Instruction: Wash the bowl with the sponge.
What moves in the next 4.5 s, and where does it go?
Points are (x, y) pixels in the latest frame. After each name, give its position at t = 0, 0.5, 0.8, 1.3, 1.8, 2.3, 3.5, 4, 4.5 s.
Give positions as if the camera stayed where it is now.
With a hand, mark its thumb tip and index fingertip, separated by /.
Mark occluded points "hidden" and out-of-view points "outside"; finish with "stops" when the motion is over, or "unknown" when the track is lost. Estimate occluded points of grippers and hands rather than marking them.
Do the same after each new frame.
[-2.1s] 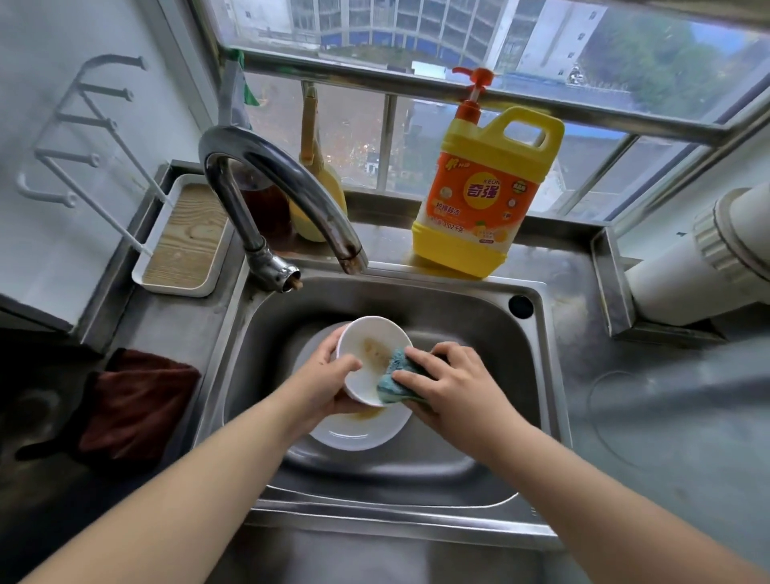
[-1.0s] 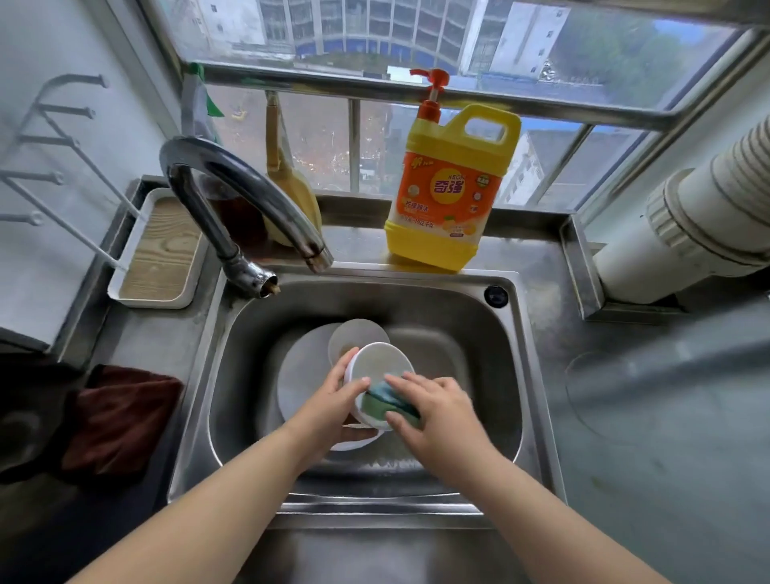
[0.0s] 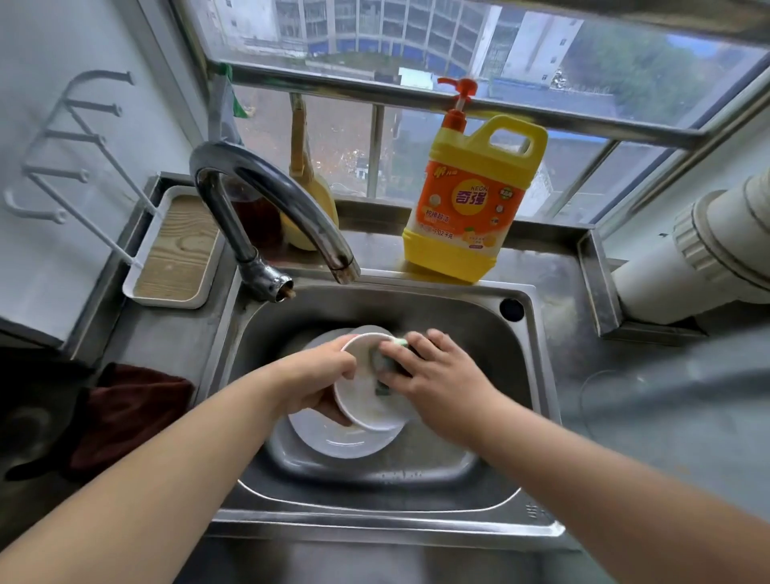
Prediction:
small white bowl: (375, 382) (389, 372) (386, 396) (386, 386) (398, 377) (387, 374) (406, 400) (396, 374) (398, 354)
green sponge with dark scouring side: (389, 365) (390, 396) (397, 380) (388, 424) (401, 405) (411, 379) (413, 346) (394, 405) (400, 382)
left hand: (349, 375)/(383, 347) (369, 391)/(370, 342) (354, 399)/(395, 358) (359, 400)/(381, 351) (362, 385)/(395, 343) (357, 372)/(399, 340) (368, 398)/(410, 348) (377, 360)/(392, 331) (376, 347)/(374, 318)
right hand: (407, 392)/(389, 376) (385, 448)/(378, 417) (422, 379)/(395, 376) (393, 450)/(382, 417) (402, 427)/(391, 393) (430, 382)/(413, 369) (431, 371)/(410, 373) (409, 438)/(389, 410) (392, 443)/(396, 404)

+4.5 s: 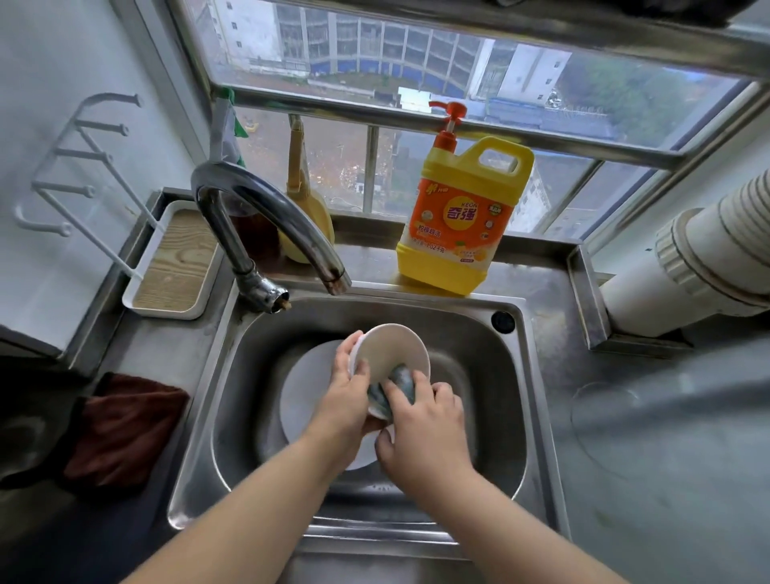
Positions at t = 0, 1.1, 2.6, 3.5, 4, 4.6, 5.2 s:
small white bowl: (390, 365) (388, 377) (383, 396) (400, 384) (378, 368) (392, 367) (404, 373)
green sponge with dark scouring side: (392, 393) (409, 379) (391, 425) (388, 421) (426, 422) (428, 420) (433, 317)
left hand: (368, 358)/(367, 329) (371, 361)/(381, 362) (362, 376)/(376, 368) (380, 350)/(391, 341) (346, 326)/(366, 333) (393, 385)/(383, 390) (389, 352)/(400, 360)
right hand: (384, 454)/(387, 415) (435, 393)/(409, 386) (372, 448)/(376, 398) (376, 411)/(369, 414) (421, 435)/(394, 366) (427, 413)/(411, 368) (433, 319)/(438, 287)

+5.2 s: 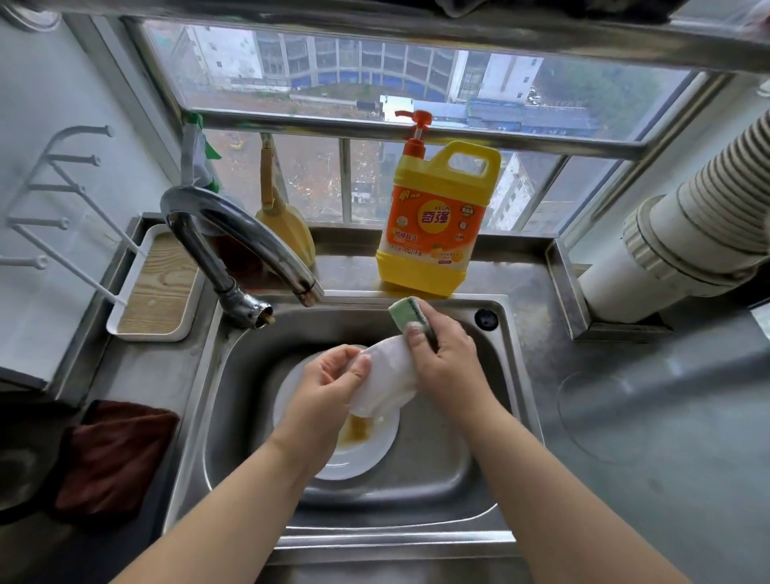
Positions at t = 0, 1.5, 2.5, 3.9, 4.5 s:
small white bowl: (385, 377) (390, 351) (389, 349) (371, 370) (393, 336)
green sponge with dark scouring side: (411, 320) (437, 335) (443, 339) (393, 331) (453, 341)
left hand: (369, 358)/(380, 365) (364, 342)/(371, 348) (361, 335)/(381, 328) (365, 342)/(382, 350) (348, 341)/(372, 329)
right hand: (410, 322)/(415, 290) (431, 318)/(433, 296) (436, 324)/(434, 303) (377, 340)/(387, 291) (467, 318)/(430, 310)

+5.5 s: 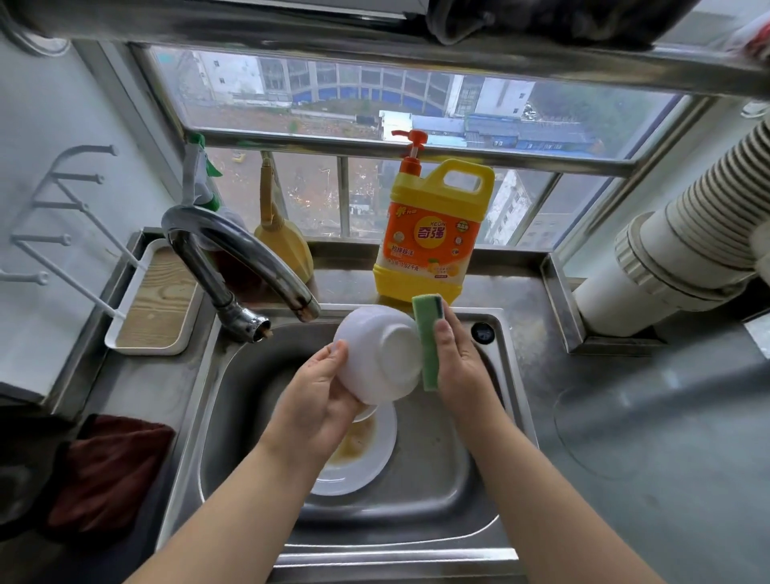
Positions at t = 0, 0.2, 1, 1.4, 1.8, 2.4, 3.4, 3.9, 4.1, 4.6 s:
small white bowl: (378, 354) (377, 356) (374, 373) (362, 368) (354, 359) (360, 370) (406, 404) (431, 398) (429, 399) (432, 406)
green sponge with dark scouring side: (430, 340) (432, 373) (403, 341) (417, 366) (384, 377) (414, 381) (484, 399) (495, 394) (495, 392) (473, 398)
left hand: (348, 341)/(367, 334) (345, 347)/(364, 338) (349, 356)/(368, 354) (332, 352)/(353, 348) (328, 346)/(352, 342) (333, 354)/(354, 349) (409, 414)/(409, 406) (439, 408)/(437, 416) (442, 414)/(440, 422) (430, 407)/(429, 407)
right hand: (435, 320)/(429, 294) (435, 355)/(440, 328) (392, 344)/(402, 303) (406, 385)/(414, 336) (379, 400)/(376, 350) (403, 406)/(405, 354) (478, 390)/(487, 355) (495, 386)/(499, 357) (494, 385)/(498, 356) (468, 390)/(473, 362)

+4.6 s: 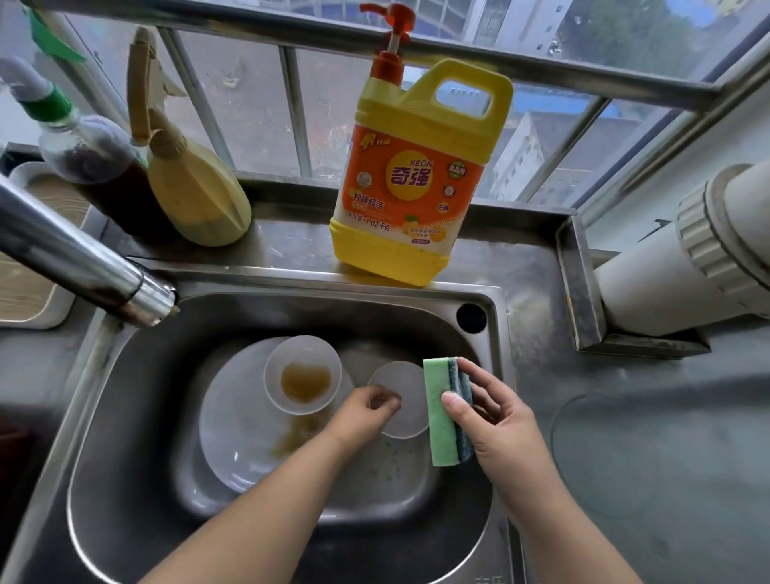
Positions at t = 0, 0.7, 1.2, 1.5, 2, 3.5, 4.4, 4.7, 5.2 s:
small white bowl with brown residue: (303, 374) (307, 375) (299, 391) (286, 405) (288, 399) (287, 390) (298, 443) (305, 405) (314, 424)
green sponge with dark scouring side: (448, 411) (384, 427) (374, 440) (311, 427) (264, 467) (246, 462) (277, 469) (262, 470) (299, 423)
left hand: (399, 401)/(399, 399) (284, 389)/(291, 387) (257, 422)/(270, 384) (246, 433)/(262, 376) (238, 387)/(256, 356) (219, 365)/(253, 344) (248, 374)/(282, 370) (241, 376)/(285, 356) (246, 378)/(290, 374)
right hand: (443, 400)/(453, 361) (377, 420)/(389, 380) (364, 430)/(374, 387) (303, 445)/(307, 396) (248, 476)/(242, 434) (184, 513)/(220, 430) (281, 433)/(268, 436) (258, 436)/(236, 417) (312, 389)/(296, 394)

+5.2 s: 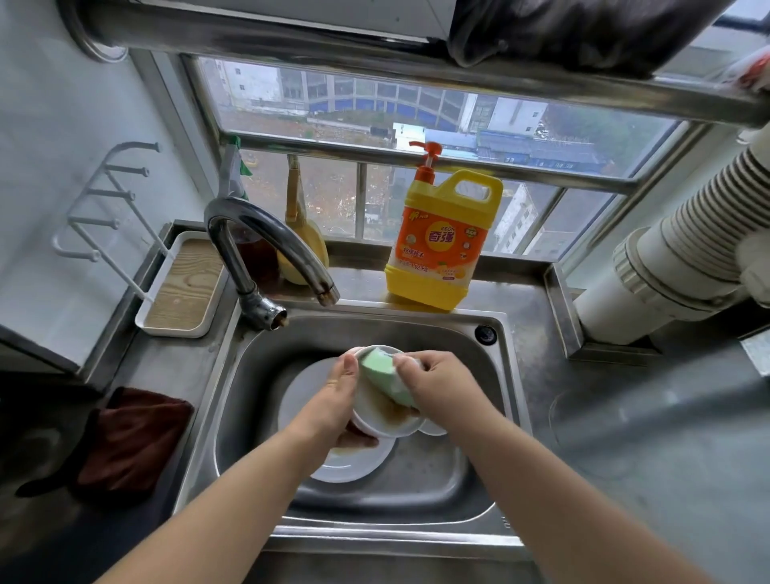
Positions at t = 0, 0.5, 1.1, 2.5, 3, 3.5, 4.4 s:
small white bowl with brown residue: (385, 395) (369, 392) (334, 355) (369, 373) (365, 410) (379, 382) (370, 385)
green sponge with dark scouring side: (387, 377) (382, 421) (408, 394) (360, 384) (371, 389) (383, 401) (367, 381)
left hand: (352, 353)/(371, 358) (350, 352)/(359, 355) (347, 360)/(350, 328) (342, 334)/(365, 341) (355, 349)/(377, 366) (364, 353)/(369, 348) (358, 354)/(384, 349)
right hand: (397, 355)/(384, 361) (393, 421)/(374, 419) (417, 394)/(402, 380) (364, 406)/(350, 377) (387, 404)/(366, 401) (387, 384)/(390, 409) (383, 401)/(365, 381)

